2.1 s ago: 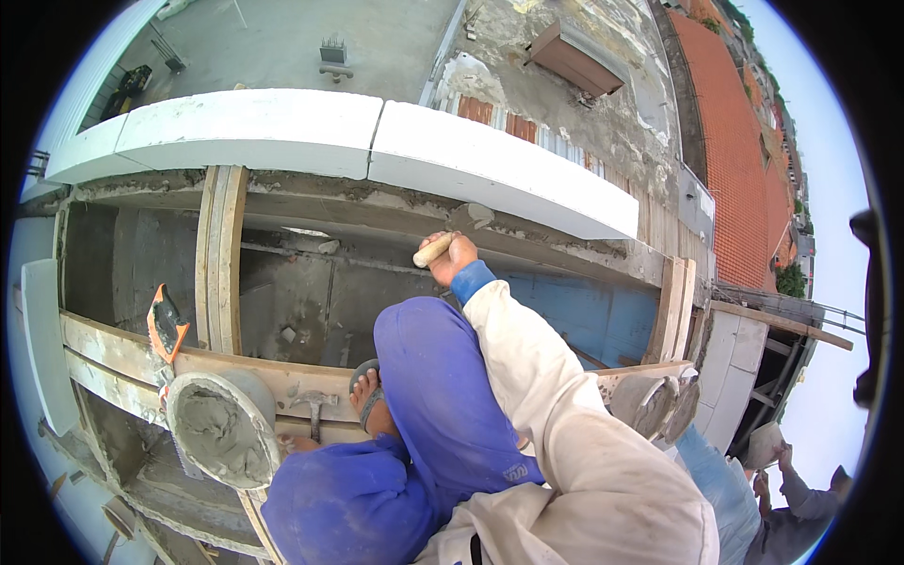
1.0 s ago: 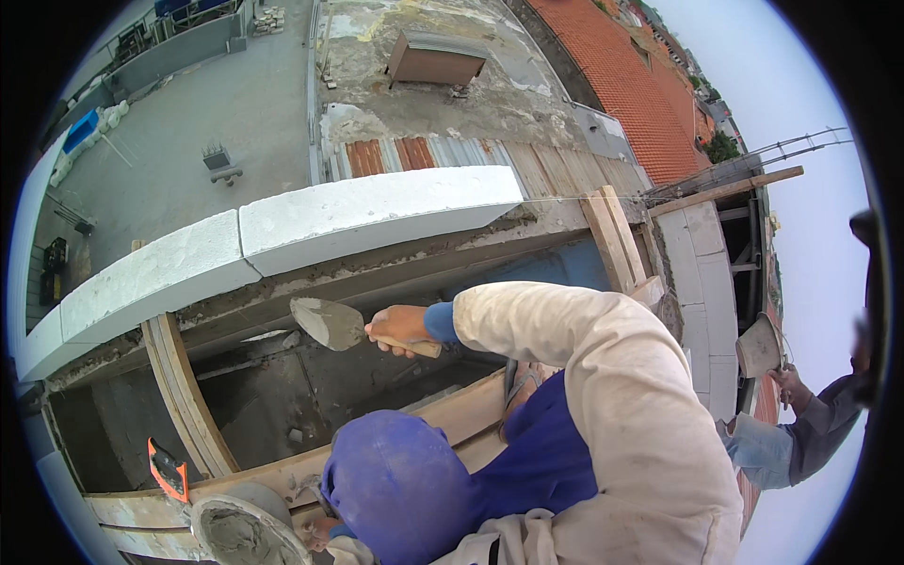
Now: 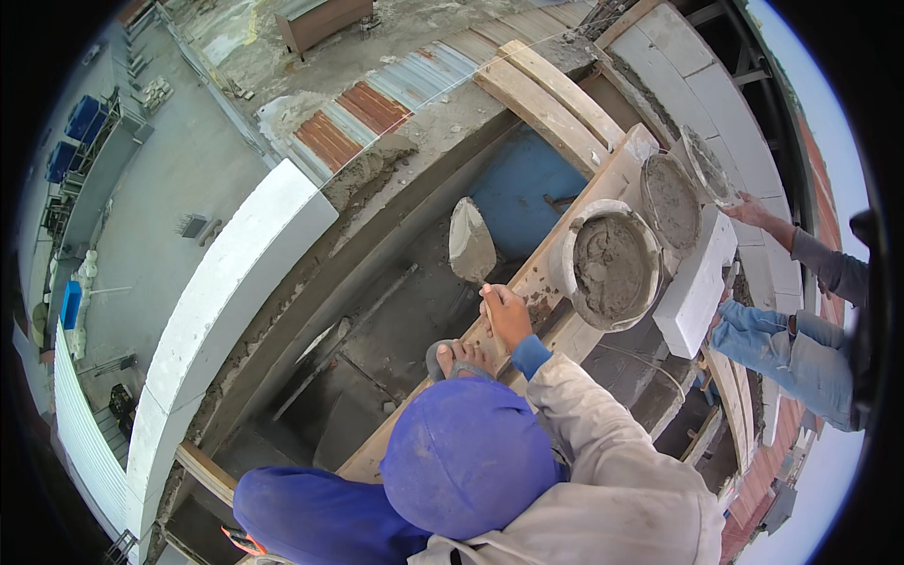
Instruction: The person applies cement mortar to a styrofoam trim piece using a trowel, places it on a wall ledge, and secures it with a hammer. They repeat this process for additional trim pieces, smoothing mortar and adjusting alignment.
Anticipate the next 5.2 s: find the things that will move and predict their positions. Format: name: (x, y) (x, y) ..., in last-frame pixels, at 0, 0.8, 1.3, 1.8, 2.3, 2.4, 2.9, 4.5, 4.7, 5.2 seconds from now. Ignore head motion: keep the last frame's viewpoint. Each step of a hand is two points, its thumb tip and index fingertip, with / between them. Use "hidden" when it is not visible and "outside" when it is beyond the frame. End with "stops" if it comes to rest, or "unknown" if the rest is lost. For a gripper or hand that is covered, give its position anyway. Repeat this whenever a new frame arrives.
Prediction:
steel trowel with wooden handle: (477, 261) (467, 273) (679, 269) (612, 272) (669, 312) (681, 304) (607, 308) (506, 342) (524, 337) (551, 365)
left hand: (297, 445)/(324, 434) (325, 458)/(363, 456) (350, 260)/(360, 261) (339, 326)/(346, 314) (338, 334)/(341, 323) (386, 310)/(389, 298) (562, 248)/(553, 258) (564, 245)/(551, 261) (561, 245)/(549, 261) (557, 243)/(547, 259)
right hand: (487, 287)/(479, 298) (486, 312)/(483, 322) (684, 350)/(683, 314) (639, 306)/(639, 301) (668, 359)/(675, 349) (669, 354)/(662, 357) (594, 361)/(573, 369) (525, 364)/(516, 376) (528, 363)/(516, 375) (563, 398)/(551, 407)

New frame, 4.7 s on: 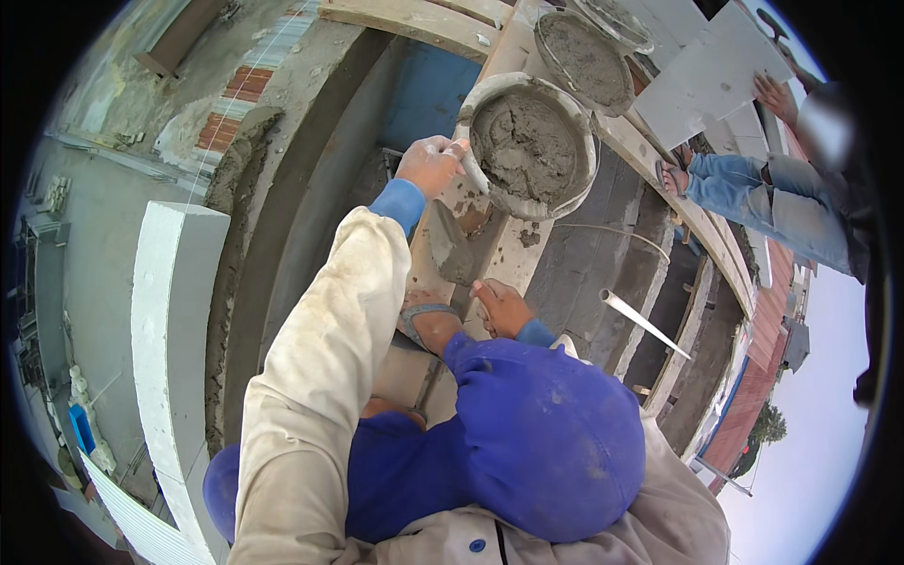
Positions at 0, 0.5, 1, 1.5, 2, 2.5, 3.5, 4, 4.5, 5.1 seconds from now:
steel trowel with wooden handle: (458, 258) (503, 274) (628, 195) (542, 147) (532, 142) (537, 145) (559, 151) stops
left hand: (464, 143)/(458, 164) (458, 144)/(455, 164) (459, 146)/(437, 148) (328, 284)/(323, 245) (238, 439)/(278, 369) (232, 364)/(238, 339) (323, 151)/(306, 143) (763, 106)/(760, 61) (735, 163)/(762, 137) (525, 104)/(574, 75)
right hand: (478, 280)/(473, 296) (534, 301)/(526, 314) (617, 230)/(626, 216) (573, 176)/(575, 165) (563, 169)/(562, 160) (546, 172)/(558, 169) (574, 31)/(582, 40) (597, 35)/(598, 44) (582, 32)/(587, 41) (615, 26)/(611, 35)

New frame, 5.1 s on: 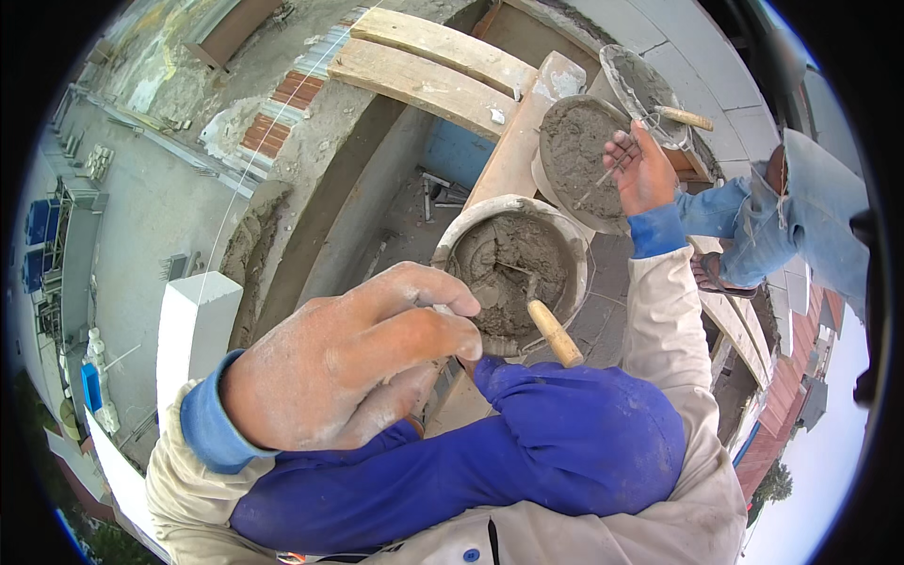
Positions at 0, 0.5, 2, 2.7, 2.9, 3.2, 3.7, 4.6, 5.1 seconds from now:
steel trowel with wooden handle: (534, 297) (534, 297) (520, 285) (501, 258) (502, 258) (507, 260) (523, 265) (517, 286) (530, 245)
gray mortar bucket with wire handle: (585, 162) (603, 163) (595, 171) stops
left hand: (420, 370)/(471, 349) (401, 333)/(417, 291) (456, 273)/(440, 260) (324, 404)/(341, 385) (307, 405)/(349, 385) outside/(415, 446) outside (124, 321)/(102, 268) (329, 336)/(324, 299)
right hand: (637, 121)/(631, 132) (683, 141)/(670, 162) (543, 335)/(570, 321) (552, 282)/(553, 276) (548, 279)/(548, 274) (549, 275)/(548, 262) (550, 275)/(564, 259) (559, 291)/(575, 274) (568, 278)/(579, 259)

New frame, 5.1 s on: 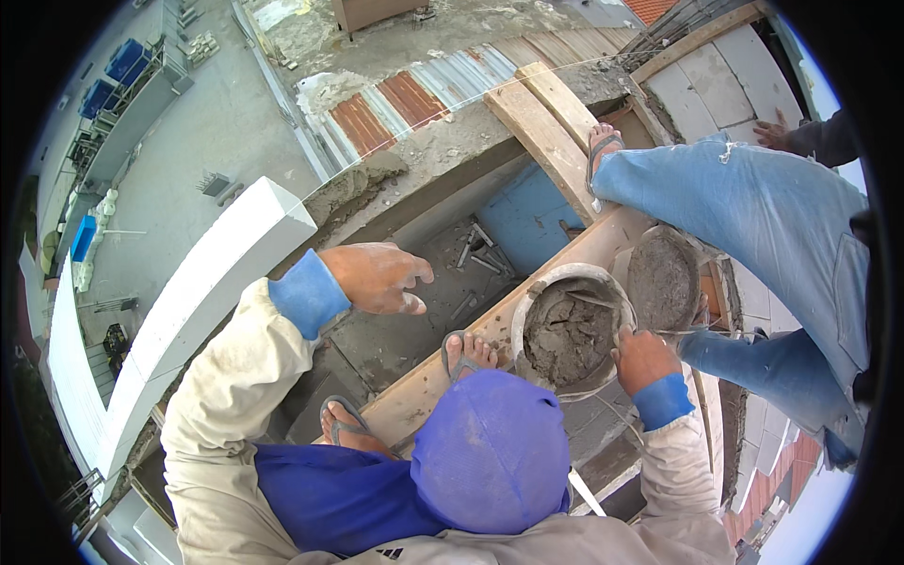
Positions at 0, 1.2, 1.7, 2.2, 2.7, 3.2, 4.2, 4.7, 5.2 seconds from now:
steel trowel with wooden handle: (605, 314) (595, 306) (629, 342) (585, 399) (581, 376) (581, 388) (565, 435) (617, 373) (624, 350)
left hand: (415, 310)/(418, 277) (497, 365)/(485, 354) (477, 350)/(483, 335) (515, 329)/(505, 335) (519, 331)/(507, 332) (518, 334)/(507, 336) (518, 325)/(510, 334) (515, 324)/(515, 334) (527, 327)/(515, 334)
right hand: (616, 353)/(628, 342) (602, 339)/(613, 328) (641, 399)/(650, 383) (609, 448)/(621, 434) (584, 395)/(585, 401) (596, 399)/(568, 408) (570, 471)/(571, 486) (606, 433)/(610, 424) (646, 403)/(651, 378)

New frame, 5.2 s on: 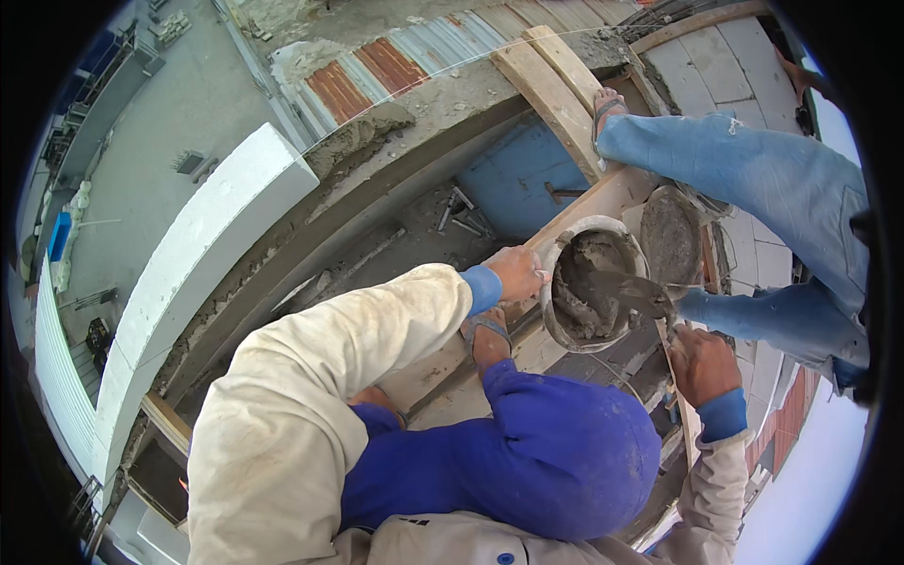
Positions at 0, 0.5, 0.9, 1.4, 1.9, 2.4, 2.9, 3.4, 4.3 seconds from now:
steel trowel with wooden handle: (643, 299) (670, 263) (639, 279) (585, 330) (624, 335) (622, 300) (645, 288) (646, 320) (589, 322)
right hand: (667, 350)/(668, 326) (694, 311)/(693, 292) (674, 325)/(676, 316) (601, 342)/(590, 354) (667, 355)/(641, 367) (648, 339)/(651, 319) (675, 341)/(678, 319) (645, 382)/(652, 370) (607, 342)/(589, 355)

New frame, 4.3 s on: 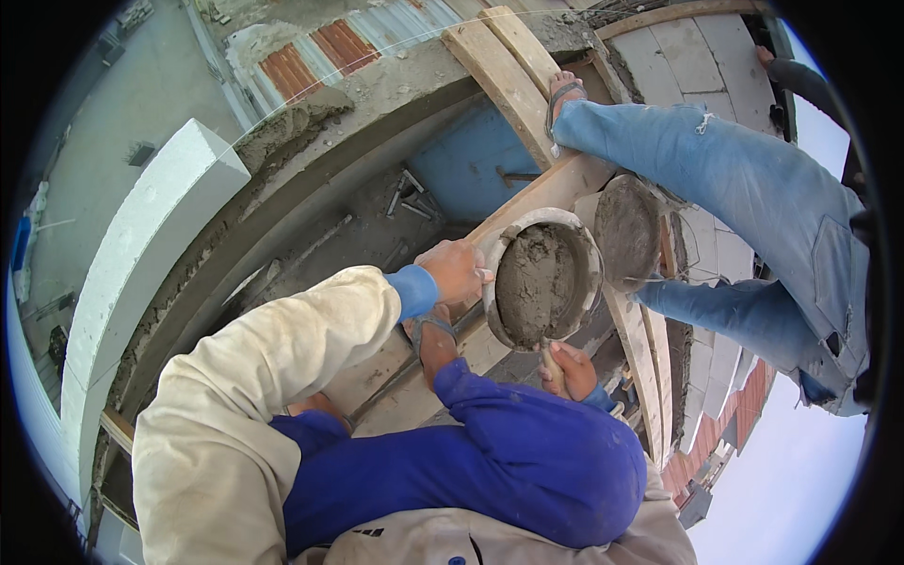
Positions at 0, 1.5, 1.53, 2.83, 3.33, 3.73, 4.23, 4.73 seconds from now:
steel trowel with wooden handle: (538, 318) (536, 311) (538, 307) (389, 80) (377, 67) (379, 55) (321, 86) (342, 101)
white-rimmed mortar bucket: (541, 278) (546, 285) (545, 285) (513, 263) stops
left hand: (487, 277)/(475, 283) (486, 274)/(473, 284) (487, 273)/(474, 284) (235, 451)/(229, 450) (263, 500)/(270, 499) (233, 471)/(237, 470) (237, 429)/(241, 423) (222, 426)/(225, 420)
right hand: (558, 339)/(539, 352) (559, 347)/(552, 367) (563, 346)/(556, 367) (426, 75)/(434, 85) (415, 75)/(416, 63) (407, 59)/(411, 56) (337, 108)/(349, 109) (336, 116)/(347, 112)

